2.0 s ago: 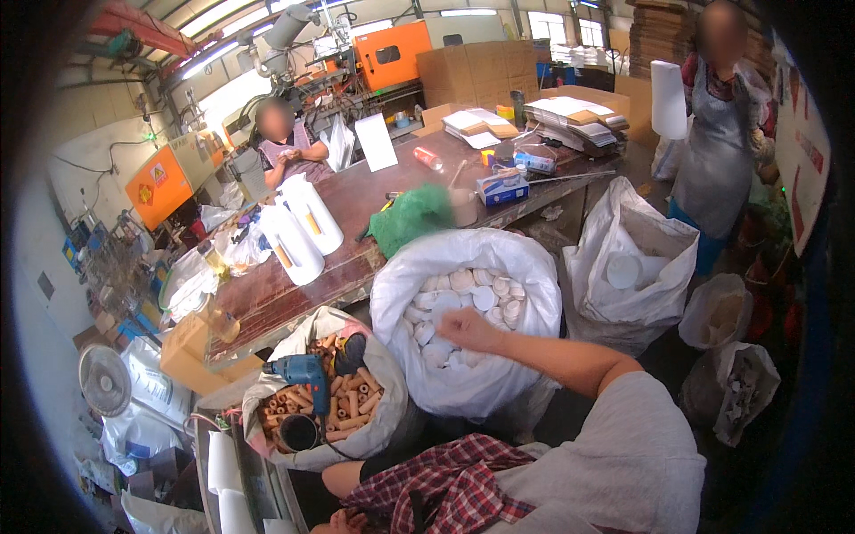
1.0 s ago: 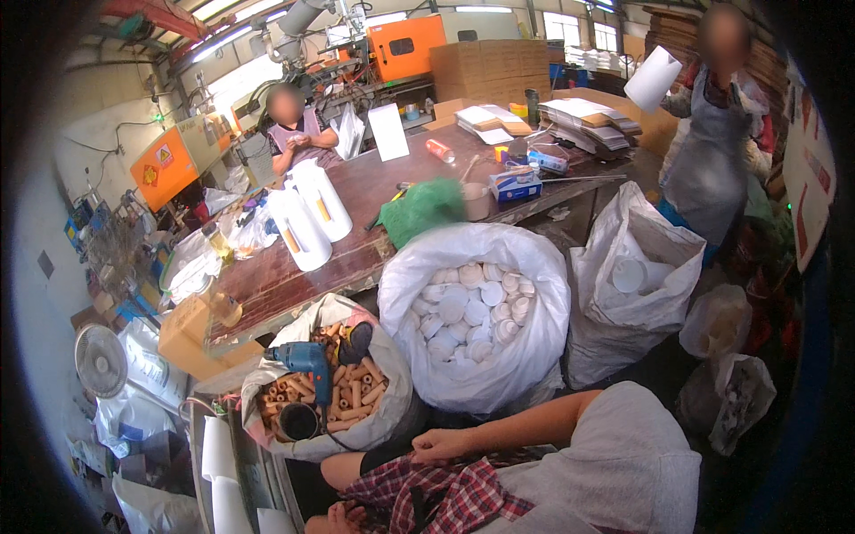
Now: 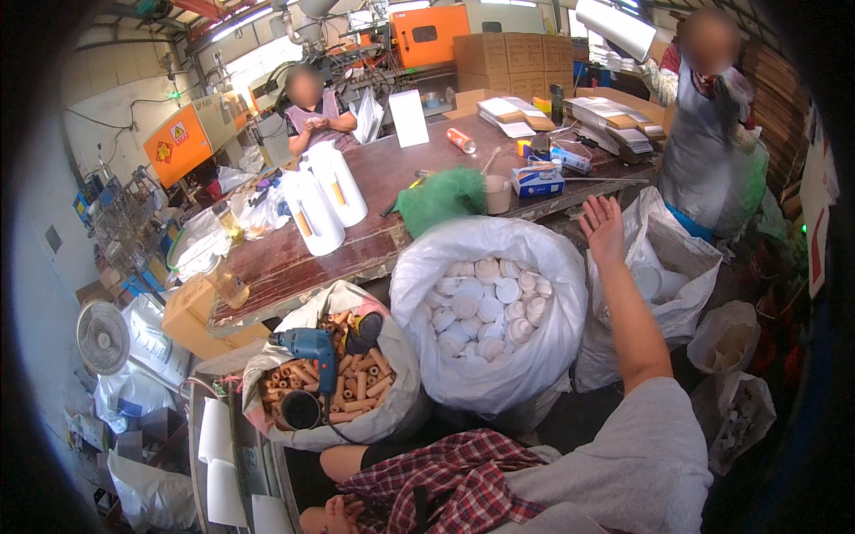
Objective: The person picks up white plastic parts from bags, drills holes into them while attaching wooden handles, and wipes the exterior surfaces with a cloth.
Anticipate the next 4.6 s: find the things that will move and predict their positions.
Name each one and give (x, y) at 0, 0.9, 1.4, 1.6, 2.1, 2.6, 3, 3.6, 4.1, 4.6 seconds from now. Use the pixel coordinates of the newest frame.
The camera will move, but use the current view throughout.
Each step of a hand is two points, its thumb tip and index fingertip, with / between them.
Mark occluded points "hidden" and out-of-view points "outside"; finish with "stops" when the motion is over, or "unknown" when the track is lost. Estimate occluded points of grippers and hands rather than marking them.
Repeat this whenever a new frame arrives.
white plastic pitcher with handle mount: (616, 27) (680, 172) (665, 199) (629, 237) (289, 443) (287, 511) outside outside (285, 495) (260, 465)
wooden handle: hidden (681, 149) (675, 172) (639, 200) (438, 288) (400, 407) (376, 480) (367, 489) (343, 473) (342, 425)
left hand: (338, 500)/(339, 495) (337, 498)/(345, 494) (335, 495)/(339, 496) (333, 498)/(338, 497) (350, 449)/(316, 438) (347, 520)/(291, 522) outside outside outside (349, 501)/(342, 508)
right hand: (613, 200)/(598, 198) (697, 195)/(725, 195) (672, 183)/(680, 179) (640, 212)/(643, 206) (463, 313)/(444, 284) (332, 414)/(341, 424) (346, 466)/(375, 477) (335, 469)/(365, 479) (297, 431)/(313, 445) (310, 379)/(327, 393)

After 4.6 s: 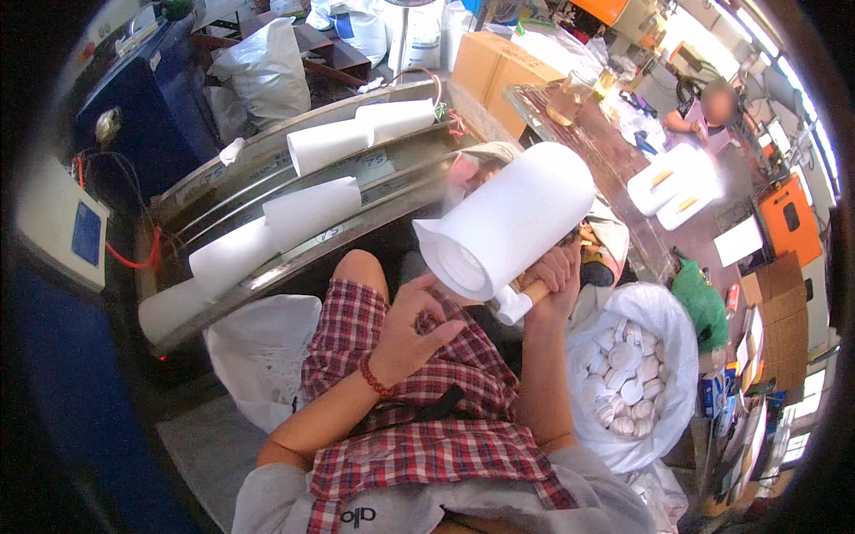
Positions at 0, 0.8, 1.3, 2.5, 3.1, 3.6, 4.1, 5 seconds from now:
white plastic pitcher with handle mount: (508, 223) (420, 264) (425, 250) (558, 182) (563, 186) (564, 184) (541, 171) (466, 295)
wooden handle: (537, 290) (486, 277) (425, 272) hidden hidden (522, 281) hidden hidden
left hand: (457, 324)/(438, 316) (438, 341)/(418, 336) (415, 309)/(407, 277) (516, 221)/(532, 221) (526, 227)/(539, 231) (540, 231)/(550, 234) (525, 224)/(533, 224) (353, 356)/(363, 362)
right hand: (580, 245)/(575, 269) (516, 248)/(503, 255) (461, 226)/(443, 224) (593, 223)/(592, 197) (587, 232)/(607, 207) (585, 236)/(608, 212) (601, 203)/(620, 178) (487, 251)/(476, 242)

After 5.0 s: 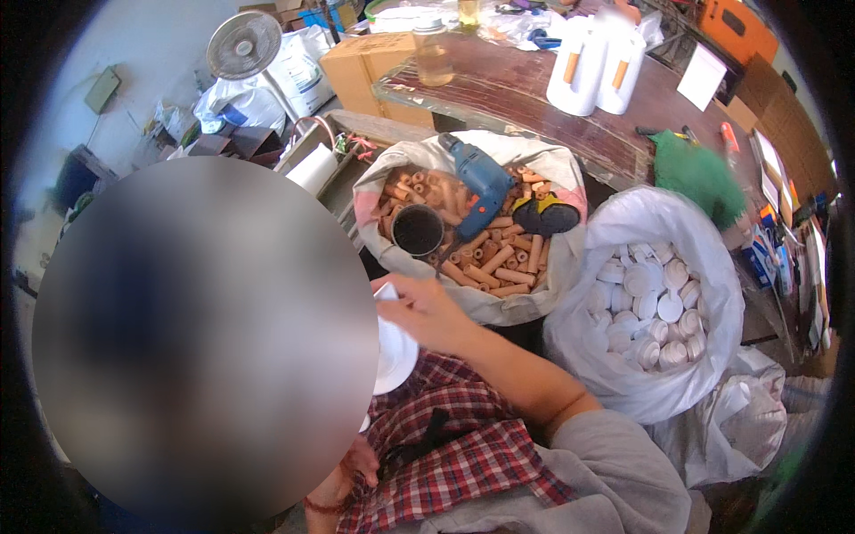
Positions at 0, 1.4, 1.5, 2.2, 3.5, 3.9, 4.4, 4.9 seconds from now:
white plastic pitcher with handle mount: (391, 350) (369, 365) (370, 367) (353, 369) (345, 357) (333, 344) (353, 347) (357, 349)
black and yellow cloth: (545, 215) (398, 304) (399, 305) (375, 310) (332, 289) (320, 382) (326, 376) (318, 379)
left hand: (326, 442)/(345, 439) (397, 408)/(383, 407) (399, 409)/(384, 408) (355, 417)/(348, 415) (358, 390)/(355, 388) (360, 389)/(349, 374) (381, 383)/(374, 372) (379, 383)/(371, 373)
right hand: (377, 308)/(369, 301) (400, 318)/(408, 310) (400, 318)/(409, 311) (382, 287)/(376, 296) (357, 291)/(350, 266) (362, 371)/(327, 344) (373, 374)/(334, 352) (373, 373)/(329, 353)

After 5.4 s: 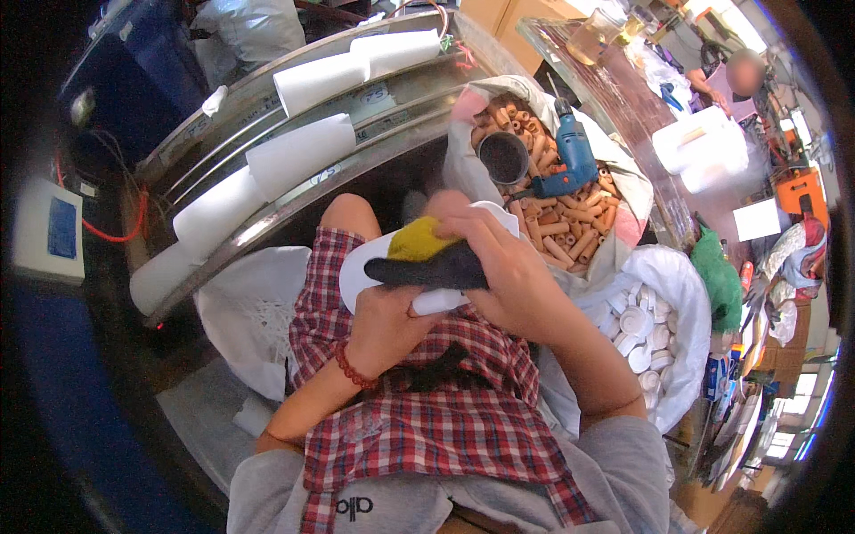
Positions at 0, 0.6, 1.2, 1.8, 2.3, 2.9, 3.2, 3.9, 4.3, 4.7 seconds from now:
white plastic pitcher with handle mount: (421, 254) (416, 230) (396, 233) (344, 242) (346, 211) (372, 206) (370, 259) (304, 307) (328, 310) (350, 303)
wooden handle: hidden hidden hidden hidden (286, 273) (300, 239) (336, 270) (339, 325) (382, 345) (404, 339)
black and yellow cloth: (425, 258) (520, 228) (445, 215) (450, 152) (440, 142) (550, 198) (584, 219) stops
white plastic pitcher body: (254, 414) (254, 414) (254, 414) (254, 414) (254, 414) (254, 414) (254, 414) (268, 423) (281, 433) (230, 420)
left hand: (441, 306)/(431, 282) (404, 273)/(391, 267) (380, 285)/(368, 281) (247, 266)/(279, 284) (218, 221)/(266, 236) (254, 230)/(284, 220) (290, 263)/(324, 261) (257, 410)/(239, 414) (267, 423)/(254, 413) (240, 411)/(228, 409)
right hand: (474, 279)/(449, 231) (540, 239)/(550, 208) (459, 226)/(453, 178) (465, 119)/(435, 120) (447, 124)/(437, 104) (562, 185)/(582, 154) (371, 302)/(357, 250) (364, 336)/(350, 310) (395, 358)/(376, 336) (419, 346)/(393, 313)

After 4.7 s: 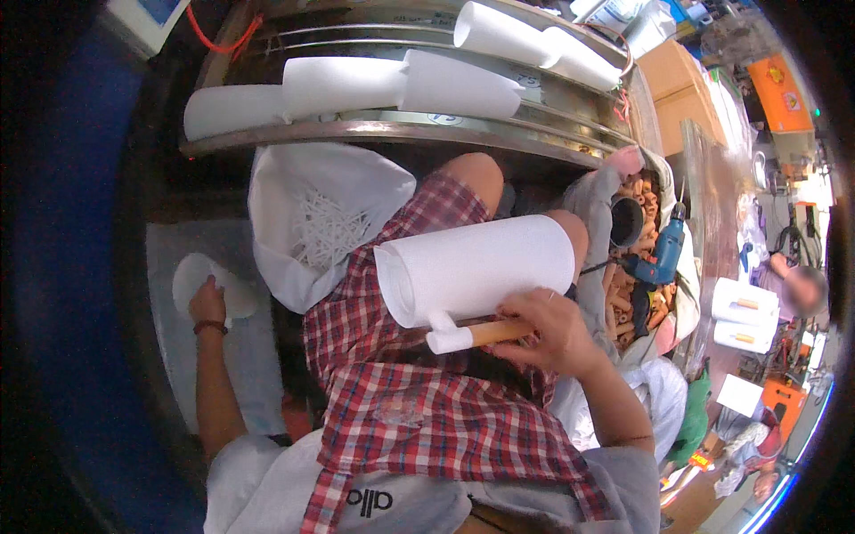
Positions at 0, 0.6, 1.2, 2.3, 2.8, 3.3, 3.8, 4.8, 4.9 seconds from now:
white plastic pitcher with handle mount: (474, 270) (575, 340) (581, 388) (494, 267) (524, 243) (575, 234) (662, 258) (758, 348) (762, 359)
wooden handle: (501, 331) (556, 388) (552, 420) (443, 328) (575, 217) (621, 221) (707, 261) (753, 339) (755, 337)
white plastic pitcher body: (211, 288) (751, 277) (668, 489) hidden hidden hidden hidden hidden hidden
left hand: (228, 285)/(215, 275) (545, 253)/(577, 237) (565, 392)/(601, 390) (416, 237)/(415, 215) (424, 158)/(440, 144) (519, 159)/(520, 143) (625, 181)/(616, 133) (604, 265)/(601, 263) (598, 265)/(594, 261)
right hand: (506, 343)/(510, 304) (671, 309)/(670, 233) (626, 488)/(629, 487) (448, 349)/(447, 325) (575, 226)/(567, 203) (611, 224)/(610, 206) (701, 259)/(696, 245) (745, 329)/(758, 334) (742, 332)/(760, 334)

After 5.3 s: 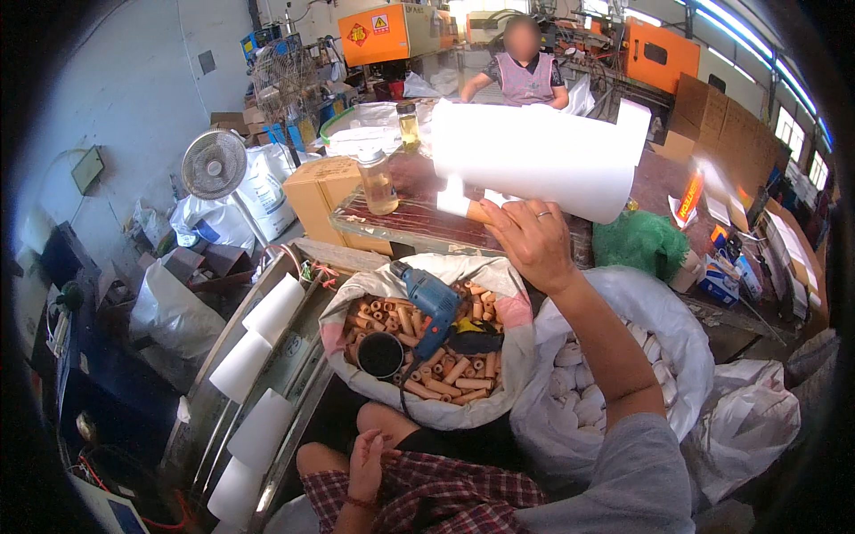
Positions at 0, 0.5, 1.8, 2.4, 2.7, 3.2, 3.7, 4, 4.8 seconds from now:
white plastic pitcher with handle mount: (532, 158) (449, 247) (385, 500) (399, 506) (403, 507) (385, 498) (367, 502) (363, 488) hidden
wooden handle: (493, 218) (483, 215) (405, 452) (413, 447) (426, 452) (471, 452) hidden hidden hidden
left hand: (376, 437)/(381, 431) (358, 434)/(352, 421) (303, 460)/(306, 451) (337, 466)/(333, 482) (344, 474)/(341, 490) (295, 463)/(301, 480) (260, 478)/(280, 493) (270, 449)/(282, 450) (352, 456)/(343, 443)
right hand: (497, 228)/(490, 202) (480, 227)/(477, 206) (374, 438)/(369, 456) (395, 457)/(406, 451) (408, 468)/(414, 451) (453, 460)/(466, 446) (451, 402)/(448, 366) (441, 499)/(416, 477) (707, 373)/(707, 364)

